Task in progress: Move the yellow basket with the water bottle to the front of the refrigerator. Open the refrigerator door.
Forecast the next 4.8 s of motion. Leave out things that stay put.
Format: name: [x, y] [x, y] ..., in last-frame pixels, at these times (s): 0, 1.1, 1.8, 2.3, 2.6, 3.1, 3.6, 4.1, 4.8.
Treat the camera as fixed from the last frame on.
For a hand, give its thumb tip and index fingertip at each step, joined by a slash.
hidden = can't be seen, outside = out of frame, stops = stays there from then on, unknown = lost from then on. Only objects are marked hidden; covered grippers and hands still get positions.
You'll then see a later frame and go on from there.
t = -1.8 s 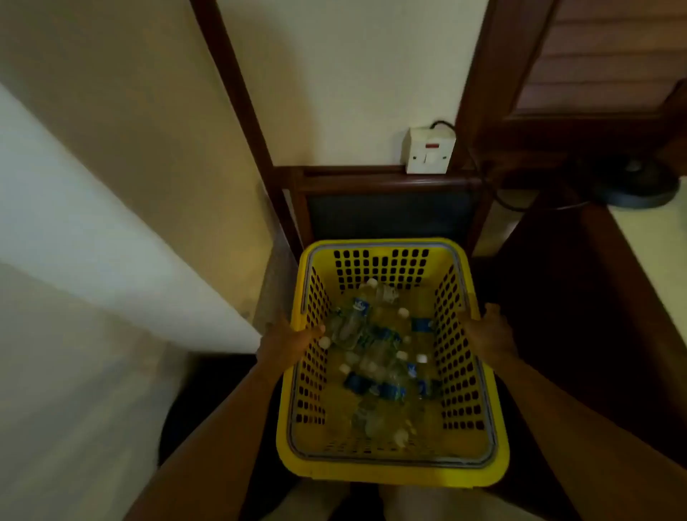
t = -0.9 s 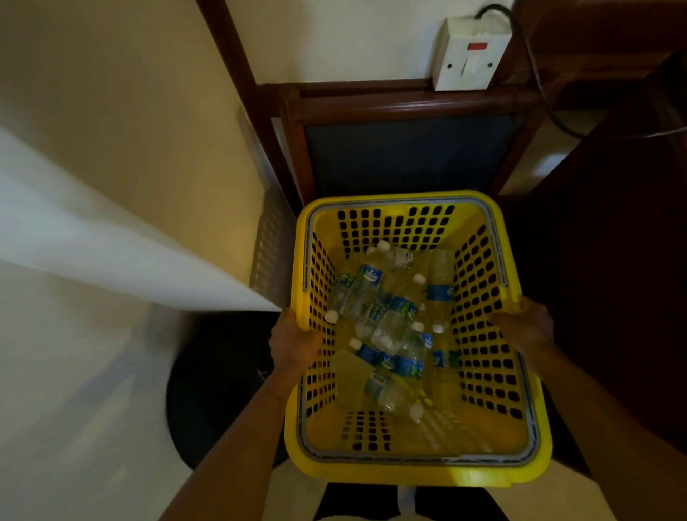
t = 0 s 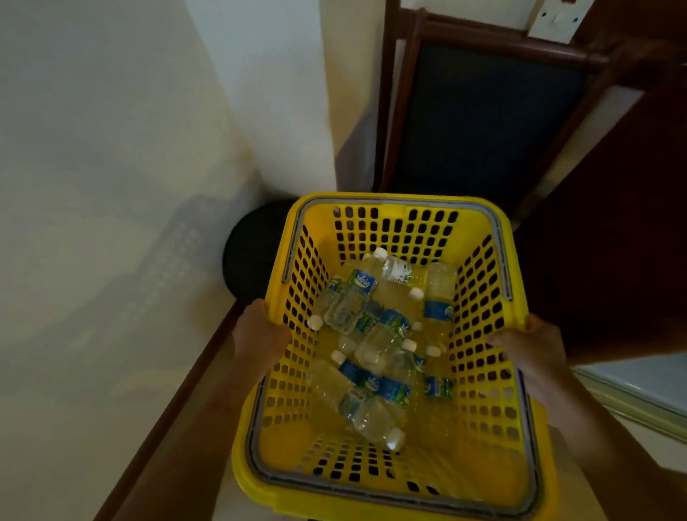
yellow plastic basket: [393, 354] [375, 477] [363, 438] [370, 424] stops
white mini refrigerator door: [639, 414] [639, 414] [639, 414] [639, 414] [639, 414] outside outside outside outside
left hand: [282, 330]/[279, 318] [304, 468]/[302, 462] [308, 423]/[304, 414] [394, 427]/[398, 393] [533, 440]/[546, 414] [585, 405]/[598, 377] [574, 456]/[593, 427] outside outside
right hand: [483, 339]/[503, 329] [436, 476]/[448, 483] [412, 439]/[419, 444] [474, 442]/[490, 430] [604, 453]/[629, 442] [640, 435]/[678, 414] [648, 471]/[677, 445] outside outside

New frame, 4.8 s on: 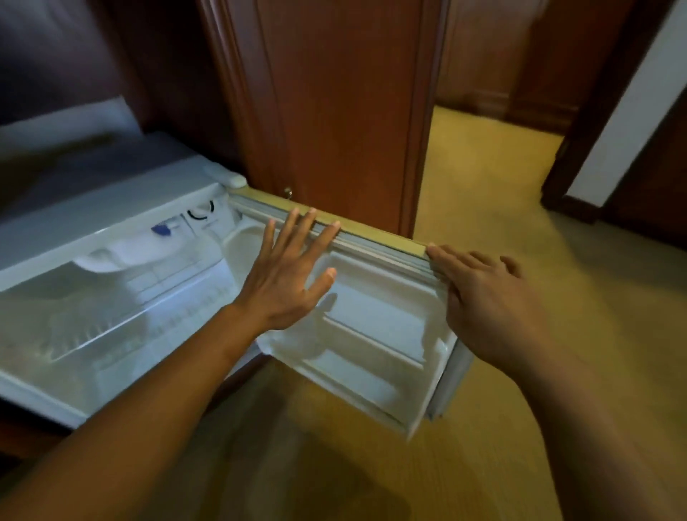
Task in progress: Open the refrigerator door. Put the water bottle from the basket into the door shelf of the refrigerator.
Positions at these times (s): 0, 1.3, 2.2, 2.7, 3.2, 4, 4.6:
white mini refrigerator door: [349, 312] [383, 265] stops
clear water bottle with blue label: outside outside outside outside outside outside [263, 305]
clear water bottle with blue label: outside outside outside outside outside [26, 470] [328, 304]
left hand: [333, 268]/[333, 221] [343, 245]/[328, 207] outside outside outside outside [290, 310]/[261, 286]
right hand: [449, 280]/[427, 238] [389, 249]/[405, 204] outside unknown

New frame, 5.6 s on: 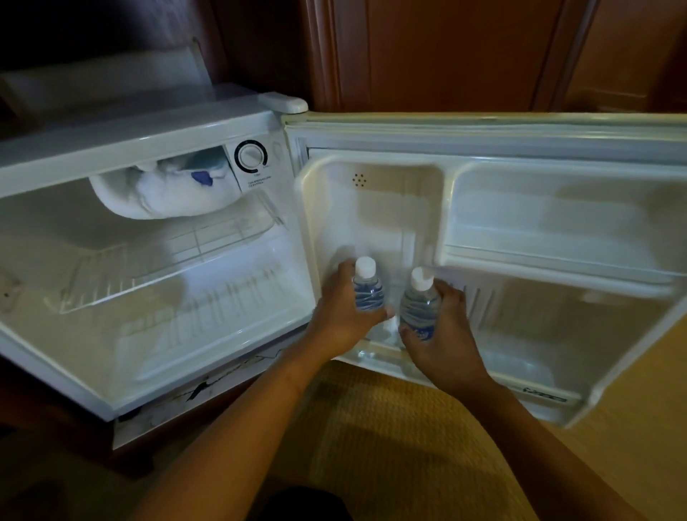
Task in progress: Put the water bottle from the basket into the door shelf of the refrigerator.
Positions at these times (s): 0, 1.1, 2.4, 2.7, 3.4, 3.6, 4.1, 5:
clear water bottle with blue label: [367, 295] [355, 305] hidden hidden hidden hidden hidden [359, 301]
clear water bottle with blue label: [420, 312] [393, 302] hidden hidden hidden hidden [393, 289] [393, 289]
clear water bottle with blue label: outside outside outside outside outside outside [13, 455] [448, 323]
clear water bottle with blue label: outside outside outside outside outside outside [146, 463] [492, 336]
left hand: [396, 309]/[367, 266] [360, 288]/[359, 247] outside outside outside outside outside [439, 301]/[457, 268]
right hand: [400, 327]/[430, 279] [383, 324]/[412, 274] outside outside outside outside [200, 311]/[178, 322] [500, 317]/[490, 301]

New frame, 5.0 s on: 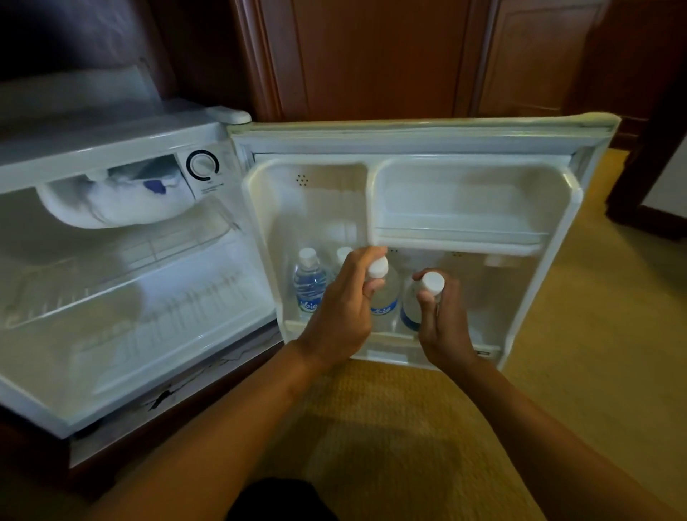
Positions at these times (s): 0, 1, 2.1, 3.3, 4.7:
clear water bottle with blue label: [419, 304] [417, 298] [420, 284] stops
left hand: [372, 277]/[383, 247] [376, 277]/[392, 246] [300, 280]/[308, 264] outside outside
right hand: [423, 287]/[419, 277] [403, 305]/[426, 272] [344, 328]/[370, 290] outside outside

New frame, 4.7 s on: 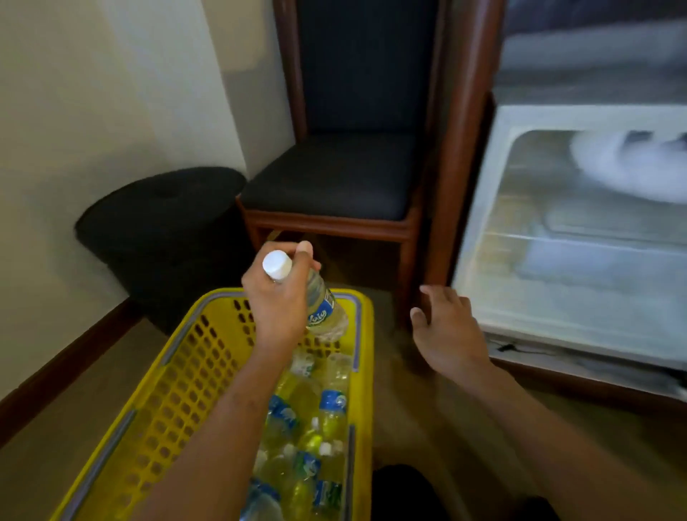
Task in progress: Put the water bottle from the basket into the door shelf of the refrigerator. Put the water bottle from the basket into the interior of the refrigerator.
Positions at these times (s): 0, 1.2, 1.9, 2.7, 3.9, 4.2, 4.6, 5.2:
clear water bottle with blue label: [315, 303] hidden outside outside hidden hidden hidden hidden
clear water bottle with blue label: [261, 503] [261, 503] [261, 503] [261, 503] [261, 503] [243, 516] [253, 467] [178, 465]
clear water bottle with blue label: [334, 397] [334, 397] [334, 397] [334, 397] [334, 397] [332, 388] [336, 388] [315, 395]

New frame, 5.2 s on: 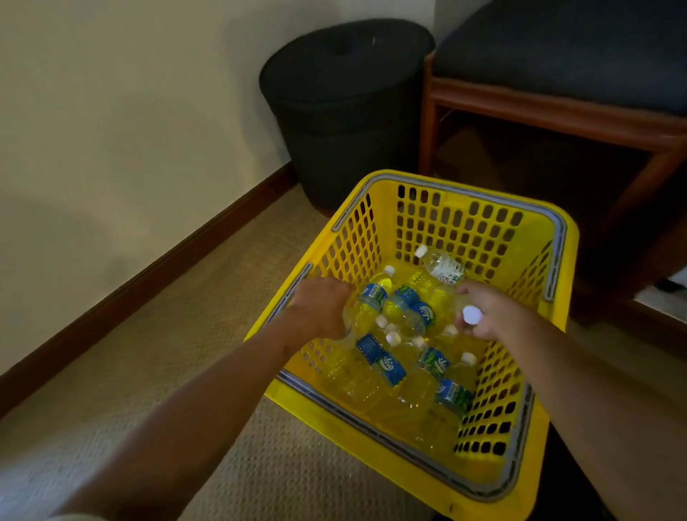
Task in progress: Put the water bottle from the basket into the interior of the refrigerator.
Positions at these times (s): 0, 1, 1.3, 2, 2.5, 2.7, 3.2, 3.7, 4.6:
clear water bottle with blue label: [341, 322] outside outside outside outside outside outside outside hidden
clear water bottle with blue label: [468, 306] outside outside outside outside outside outside outside hidden
left hand: [344, 327]/[343, 296] [686, 277]/[638, 346] outside outside outside outside outside [552, 266]/[566, 247] [411, 301]/[391, 293]
right hand: [454, 294]/[458, 298] outside outside outside outside outside outside [670, 266]/[655, 242] [452, 354]/[439, 339]

